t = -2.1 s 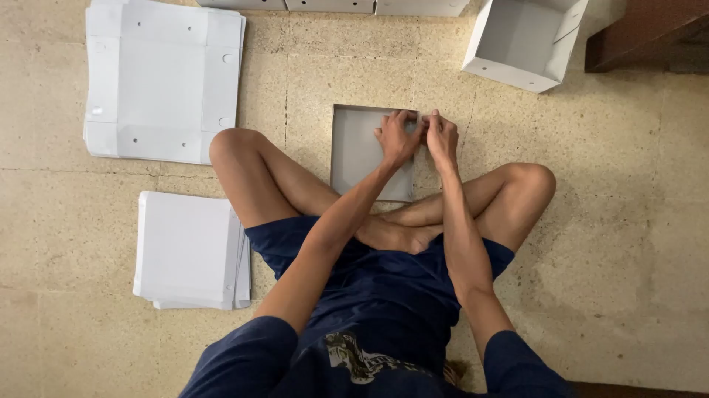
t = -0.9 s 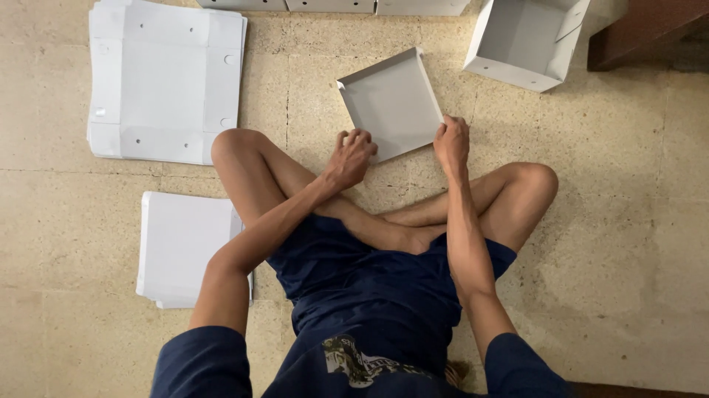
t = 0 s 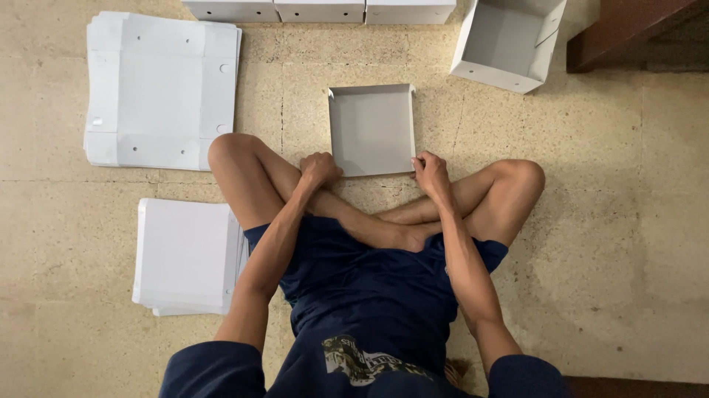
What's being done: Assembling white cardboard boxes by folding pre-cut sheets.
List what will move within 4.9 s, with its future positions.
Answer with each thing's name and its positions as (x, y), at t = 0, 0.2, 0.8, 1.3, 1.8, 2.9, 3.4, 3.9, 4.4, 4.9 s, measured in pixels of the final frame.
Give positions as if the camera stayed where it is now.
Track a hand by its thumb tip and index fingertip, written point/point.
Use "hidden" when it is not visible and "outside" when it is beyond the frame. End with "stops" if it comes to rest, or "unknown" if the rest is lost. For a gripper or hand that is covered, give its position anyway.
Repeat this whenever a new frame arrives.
left hand: (338, 168)/(328, 171) (336, 167)/(327, 169) (336, 165)/(328, 172) (338, 164)/(326, 170) (339, 164)/(325, 168) (338, 162)/(327, 168) (342, 163)/(328, 169) (340, 162)/(329, 171) (335, 161)/(329, 169) (341, 151)/(332, 145)

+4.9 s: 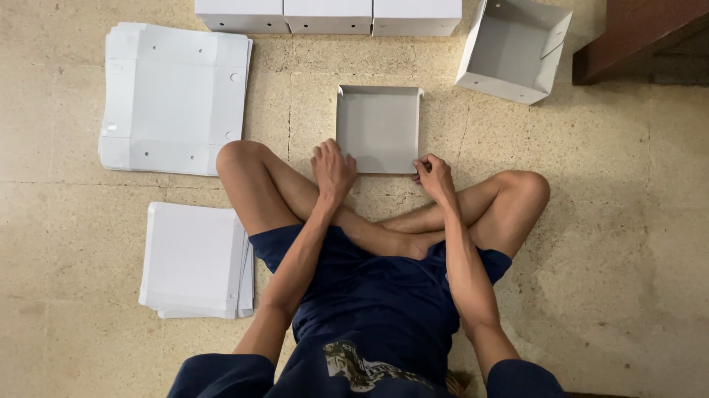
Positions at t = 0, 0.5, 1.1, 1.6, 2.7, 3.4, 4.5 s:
shallow white cardboard box lid with grey inside: (378, 129) (375, 130) (373, 123) (369, 116) (369, 116) (370, 118) (377, 125)
left hand: (346, 159)/(338, 152) (410, 181)/(409, 173) (405, 168)/(403, 168) (401, 162)/(402, 159) (399, 162)/(404, 159) (400, 165)/(405, 162) (359, 155)/(356, 150)

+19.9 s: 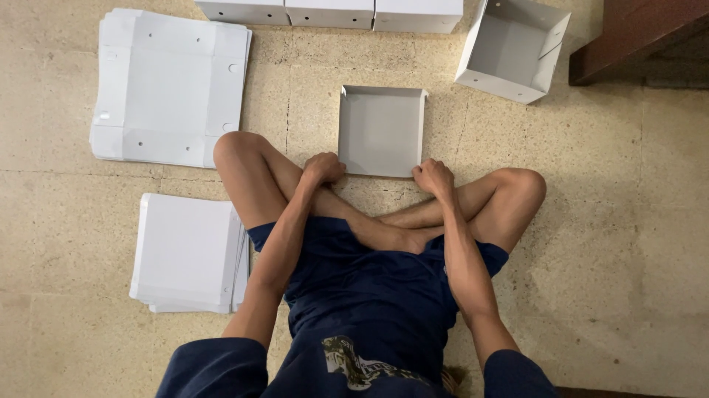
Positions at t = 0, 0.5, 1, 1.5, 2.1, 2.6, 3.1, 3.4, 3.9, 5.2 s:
shallow white cardboard box lid with grey inside: (381, 132) (382, 132) (382, 137) (384, 140) (385, 145) (385, 147) (383, 152) (383, 153) (381, 156) (375, 159)
left hand: (343, 167)/(333, 171) (346, 170)/(333, 172) (343, 129)/(329, 124) (342, 121)/(343, 102) (343, 115)/(343, 104) (344, 116)/(344, 106) (348, 112)/(350, 107) (344, 118)/(349, 111) (342, 120)/(347, 113) (336, 123)/(337, 114)
right hand: (416, 169)/(424, 182) (416, 170)/(422, 185) (422, 130)/(433, 132) (425, 120)/(427, 108) (427, 117)/(431, 111) (429, 121)/(430, 103) (419, 114)/(423, 108) (425, 115)/(424, 107) (424, 117)/(421, 111) (414, 122)/(412, 114)

